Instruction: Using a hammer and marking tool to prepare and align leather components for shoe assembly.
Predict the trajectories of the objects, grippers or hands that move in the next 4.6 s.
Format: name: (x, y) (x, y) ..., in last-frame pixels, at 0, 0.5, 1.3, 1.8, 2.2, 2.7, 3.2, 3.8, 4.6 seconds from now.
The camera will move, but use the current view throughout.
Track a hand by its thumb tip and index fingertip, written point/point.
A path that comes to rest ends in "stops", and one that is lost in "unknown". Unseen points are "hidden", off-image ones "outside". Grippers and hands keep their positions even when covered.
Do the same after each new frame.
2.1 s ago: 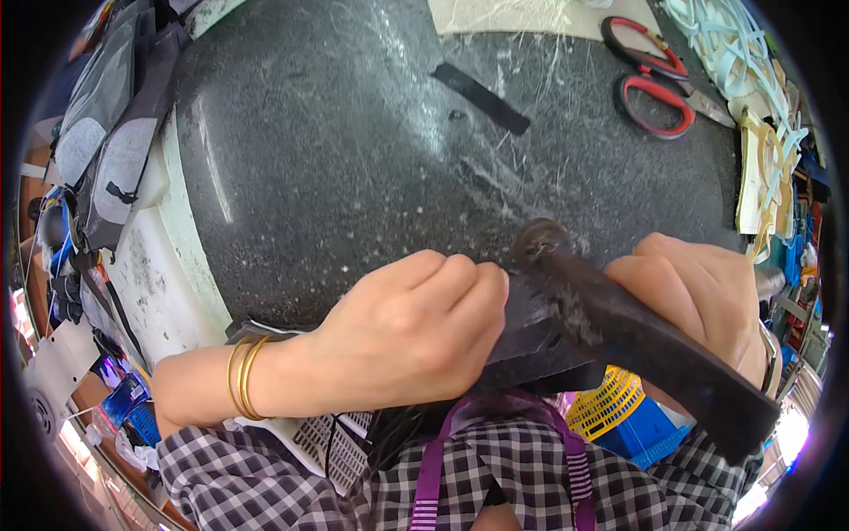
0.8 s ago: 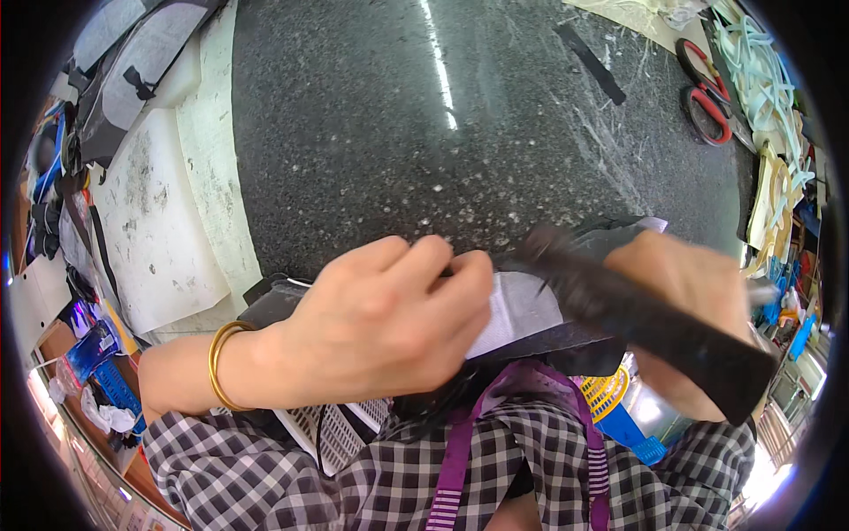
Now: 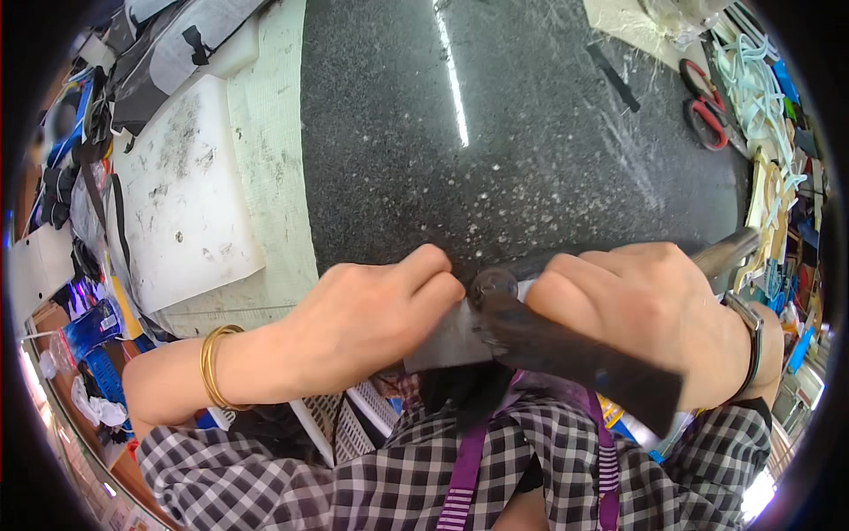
wooden-handled hammer: (570, 345) (694, 254) (622, 320) (631, 261) (594, 139) (643, 110) stops
black leather shoe upper with grey patch: (458, 339) (587, 276) (518, 279) (522, 295) (580, 267) (568, 270) (583, 198) (581, 208) (565, 230)
pale blue reinforcement strip: hidden hidden hidden hidden hidden hidden hidden (604, 288) (549, 248)
left hand: (425, 307)/(447, 289) (529, 256)/(551, 237) (463, 243)/(487, 212) (451, 267)/(471, 237) (484, 264)/(509, 240) (551, 319)/(592, 299) (542, 292)/(576, 268) (480, 270)/(506, 226) (473, 307)/(506, 250)
right hand: (546, 338)/(571, 316) (667, 266)/(672, 244) (586, 299)/(612, 289) (595, 257)/(593, 238) (610, 142)/(613, 126) (628, 306)/(623, 265) (705, 54)/(709, 51) (606, 293)/(600, 306) (622, 293)/(629, 284)

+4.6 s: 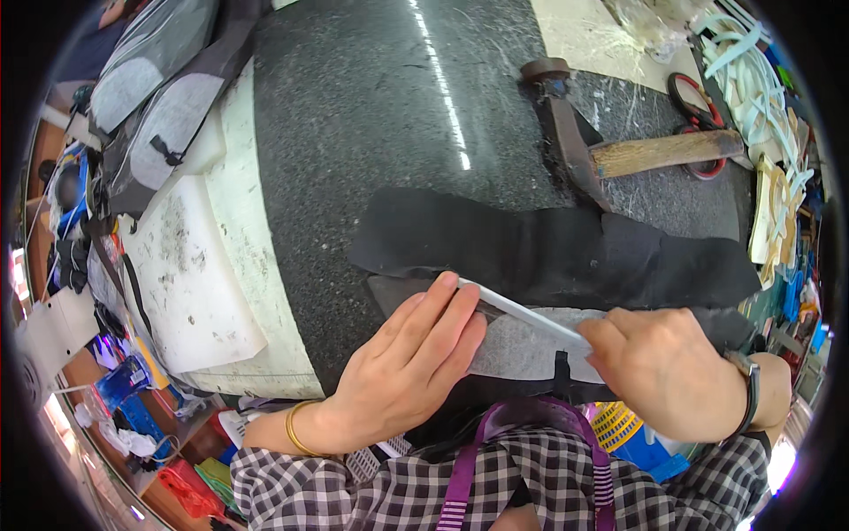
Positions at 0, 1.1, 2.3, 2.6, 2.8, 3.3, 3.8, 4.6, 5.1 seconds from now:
black leather shoe upper with grey patch: (544, 292) (524, 296) (510, 298) (511, 294) (534, 295) (541, 301) (577, 298) (561, 331) (533, 347)
pale blue reinforcement strip: (524, 315) (529, 314) (536, 316) (523, 311) (521, 311) (528, 319) (529, 311) (473, 319) hidden
left hand: (456, 368)/(480, 321) (548, 383)/(573, 345) (573, 391)/(605, 343) (579, 378)/(624, 339) (580, 373)/(621, 336) (592, 361)/(619, 337) (596, 354)/(623, 341) (505, 396)/(529, 351) (466, 406)/(488, 366)
right hand: (599, 356)/(607, 346) (640, 355)/(668, 345) (657, 311)/(661, 309) (659, 289)/(680, 263) (652, 291)/(671, 264) (638, 267)/(662, 255) (682, 309)/(675, 276) (639, 376)/(646, 358) (590, 389)/(576, 338)

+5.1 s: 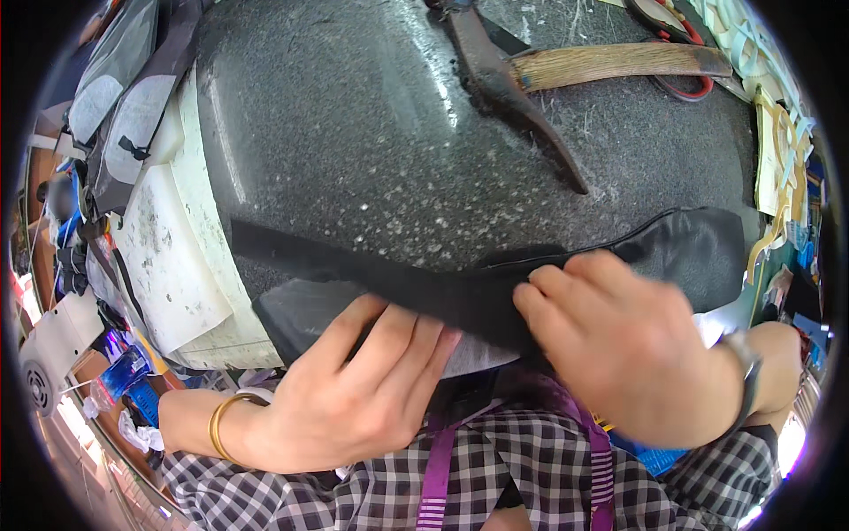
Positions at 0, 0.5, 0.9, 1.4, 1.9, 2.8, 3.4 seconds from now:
black leather shoe upper with grey patch: (484, 303) (473, 302) (483, 304) (522, 302) (515, 299) (514, 294) (531, 282)
left hand: (412, 369)/(432, 324) (354, 248)/(316, 197) (346, 303)/(369, 284) (252, 215)/(291, 186) (326, 269)/(315, 272) (433, 371)/(454, 312) (504, 342)/(504, 309)
right hand: (561, 355)/(536, 291) (487, 346)/(483, 323) (474, 364)/(488, 363) (462, 345)/(455, 332) (458, 337)/(434, 320) (495, 372)/(481, 343) (571, 352)/(543, 324)

